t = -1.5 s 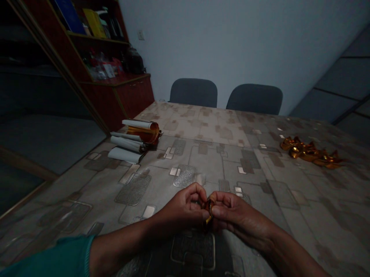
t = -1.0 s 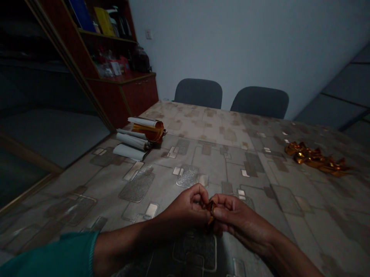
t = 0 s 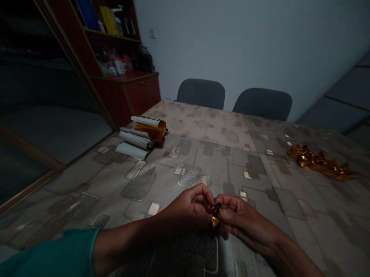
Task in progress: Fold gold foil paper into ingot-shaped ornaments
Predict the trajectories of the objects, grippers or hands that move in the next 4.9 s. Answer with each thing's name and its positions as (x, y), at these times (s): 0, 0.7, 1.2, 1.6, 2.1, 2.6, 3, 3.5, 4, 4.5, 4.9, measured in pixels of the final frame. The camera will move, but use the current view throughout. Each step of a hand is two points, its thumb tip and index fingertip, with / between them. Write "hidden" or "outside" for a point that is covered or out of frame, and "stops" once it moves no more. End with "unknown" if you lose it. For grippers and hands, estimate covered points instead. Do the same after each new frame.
folded gold foil ingot: (215, 217) (215, 215) (214, 217) (213, 215) (214, 212) (214, 210) (217, 213) (219, 212) (219, 212) (219, 202) (218, 201)
left hand: (219, 221)/(210, 205) (223, 220)/(208, 206) (221, 216)/(209, 205) (223, 214)/(207, 204) (218, 213)/(209, 203) (221, 214)/(208, 203) (214, 206)/(213, 203) (217, 204)/(223, 214) (218, 208)/(223, 213) (214, 200)/(216, 203) (213, 198)/(220, 203)
right hand: (221, 216)/(215, 214) (217, 217)/(214, 215) (217, 215)/(213, 215) (215, 215)/(212, 213) (218, 213)/(214, 213) (218, 214)/(214, 214) (226, 211)/(219, 212) (225, 211)/(218, 209) (227, 211)/(220, 212) (228, 192)/(223, 194) (224, 200)/(225, 199)

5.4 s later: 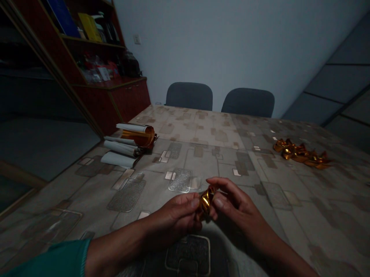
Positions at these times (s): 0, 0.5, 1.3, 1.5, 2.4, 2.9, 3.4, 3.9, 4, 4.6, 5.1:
folded gold foil ingot: (207, 202) (208, 207) (203, 214) (203, 216) (203, 212) (203, 215) (203, 214) (201, 217) (201, 217) (202, 216) (203, 211)
left hand: (203, 200)/(213, 205) (203, 203)/(204, 209) (204, 210)/(207, 201) (204, 213)/(209, 204) (205, 211)/(203, 203) (206, 214)/(202, 205) (206, 212)/(201, 202) (205, 213)/(200, 202) (207, 213)/(200, 202) (208, 210)/(201, 202) (202, 200)/(201, 195)
right hand: (214, 200)/(207, 186) (209, 214)/(208, 196) (207, 209)/(205, 199) (207, 213)/(201, 202) (207, 215)/(210, 206) (209, 214)/(211, 205) (208, 214)/(209, 204) (207, 213)/(209, 206) (206, 212)/(208, 206) (206, 212)/(207, 204) (209, 209)/(209, 202)

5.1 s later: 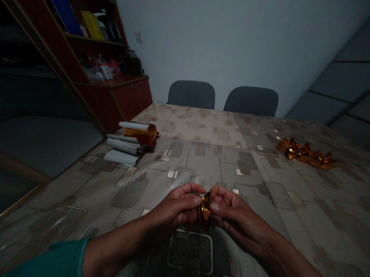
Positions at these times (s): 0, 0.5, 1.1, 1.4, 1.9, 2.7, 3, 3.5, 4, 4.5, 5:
folded gold foil ingot: (205, 210) (207, 210) (207, 210) (206, 209) (208, 209) (203, 204) (203, 202) (205, 197) (205, 198) (214, 199) (211, 196)
left hand: (204, 198)/(203, 194) (206, 200)/(208, 198) (204, 200)/(206, 197) (205, 200)/(205, 197) (206, 202)/(206, 198) (202, 195)/(204, 191) (201, 194)/(204, 191) (201, 194)/(202, 185) (202, 196)/(202, 188) (204, 197)/(198, 193) (204, 197)/(204, 192)
right hand: (212, 208)/(212, 201) (213, 207)/(213, 200) (213, 209)/(215, 205) (213, 208)/(214, 204) (209, 205)/(214, 202) (211, 199)/(211, 197) (211, 201)/(213, 198) (210, 203)/(212, 203) (205, 219)/(209, 202) (205, 207)/(209, 196) (205, 203)/(207, 195)

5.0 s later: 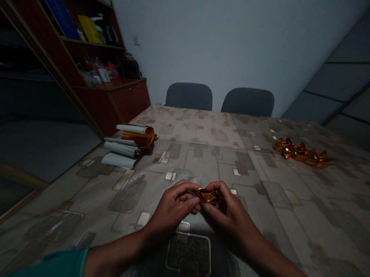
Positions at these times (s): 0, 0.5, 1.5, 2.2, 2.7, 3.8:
folded gold foil ingot: (209, 197) (206, 195) (205, 199) (202, 211) (204, 201) (205, 198)
left hand: (202, 199)/(202, 193) (202, 198)/(200, 189) (199, 194)/(201, 187) (201, 200)/(201, 197) (198, 194)/(196, 187) (203, 203)/(200, 194)
right hand: (203, 204)/(204, 196) (206, 205)/(207, 184) (206, 211)/(207, 202) (205, 213)/(210, 213) (211, 198)/(213, 206) (212, 198)/(209, 202)

